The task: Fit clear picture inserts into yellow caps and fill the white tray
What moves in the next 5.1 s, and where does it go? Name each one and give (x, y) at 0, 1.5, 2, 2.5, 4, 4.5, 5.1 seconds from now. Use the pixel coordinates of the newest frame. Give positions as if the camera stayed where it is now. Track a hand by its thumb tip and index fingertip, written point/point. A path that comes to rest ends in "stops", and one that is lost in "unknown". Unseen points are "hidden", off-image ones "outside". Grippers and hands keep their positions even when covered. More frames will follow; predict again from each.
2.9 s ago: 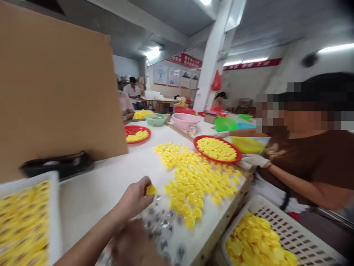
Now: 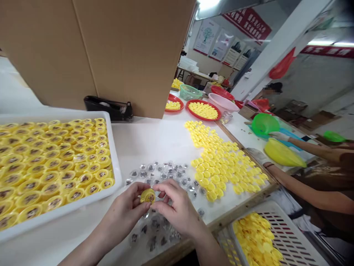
yellow plastic cap: (147, 197) (105, 203) outside outside hidden hidden hidden
clear picture insert: (149, 197) (107, 199) hidden hidden hidden hidden hidden
yellow plastic cap: hidden hidden hidden hidden hidden (162, 190) (157, 199)
clear picture insert: hidden hidden hidden hidden hidden (171, 194) (160, 198)
left hand: (152, 201)/(152, 190) (108, 207)/(110, 198) outside outside (201, 177)/(200, 173) (165, 195)/(164, 189) (157, 202)/(160, 194)

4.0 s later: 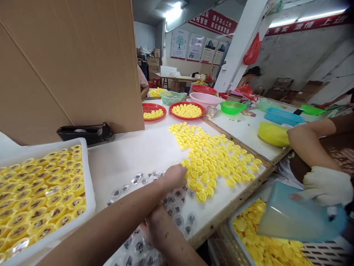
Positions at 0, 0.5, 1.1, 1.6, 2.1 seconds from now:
yellow plastic cap: hidden (134, 204) (125, 215) stops
clear picture insert: hidden (142, 206) (127, 214) stops
left hand: (186, 180)/(185, 175) (136, 209)/(137, 203) (122, 219)/(129, 209) (122, 211)/(131, 204) (123, 213)/(131, 202)

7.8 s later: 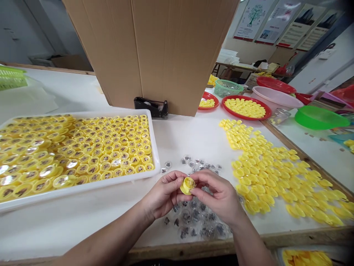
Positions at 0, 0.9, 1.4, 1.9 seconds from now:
yellow plastic cap: (187, 185) (183, 189) (178, 182) (186, 186)
clear picture insert: (190, 183) (185, 188) (180, 182) hidden
left hand: (185, 179)/(186, 180) (185, 179)/(185, 185) (189, 188)/(190, 187) (189, 193)/(188, 188)
right hand: (194, 188)/(189, 179) (190, 192)/(182, 183) (188, 188)/(180, 181) (188, 190)/(189, 185)

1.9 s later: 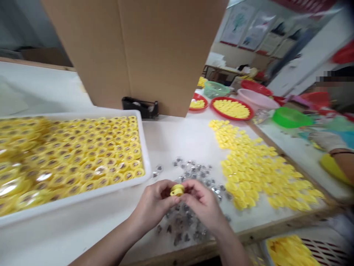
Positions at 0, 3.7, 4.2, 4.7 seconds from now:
yellow plastic cap: hidden (236, 186) (234, 184) (199, 191)
left hand: (180, 198)/(179, 192) (233, 190)/(236, 186) (231, 187)/(236, 184) (203, 199)/(200, 188)

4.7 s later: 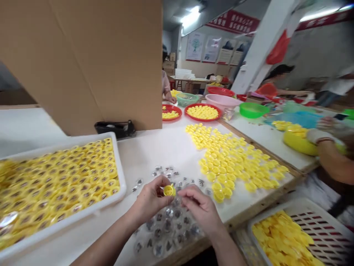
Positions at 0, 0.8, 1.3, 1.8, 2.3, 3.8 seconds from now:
yellow plastic cap: (169, 191) (148, 203) (151, 204) (149, 202) (149, 202) (148, 206)
clear picture insert: (178, 194) (151, 203) (153, 205) (151, 204) (151, 203) hidden
left hand: (173, 198)/(171, 189) (148, 198)/(148, 198) (151, 202)/(156, 198) (149, 203)/(152, 197) (149, 203)/(151, 197) (151, 203)/(154, 203)
right hand: (182, 199)/(178, 198) (153, 202)/(150, 201) (156, 208)/(153, 198) (156, 208)/(151, 200) (155, 208)/(154, 199) (153, 214)/(147, 208)

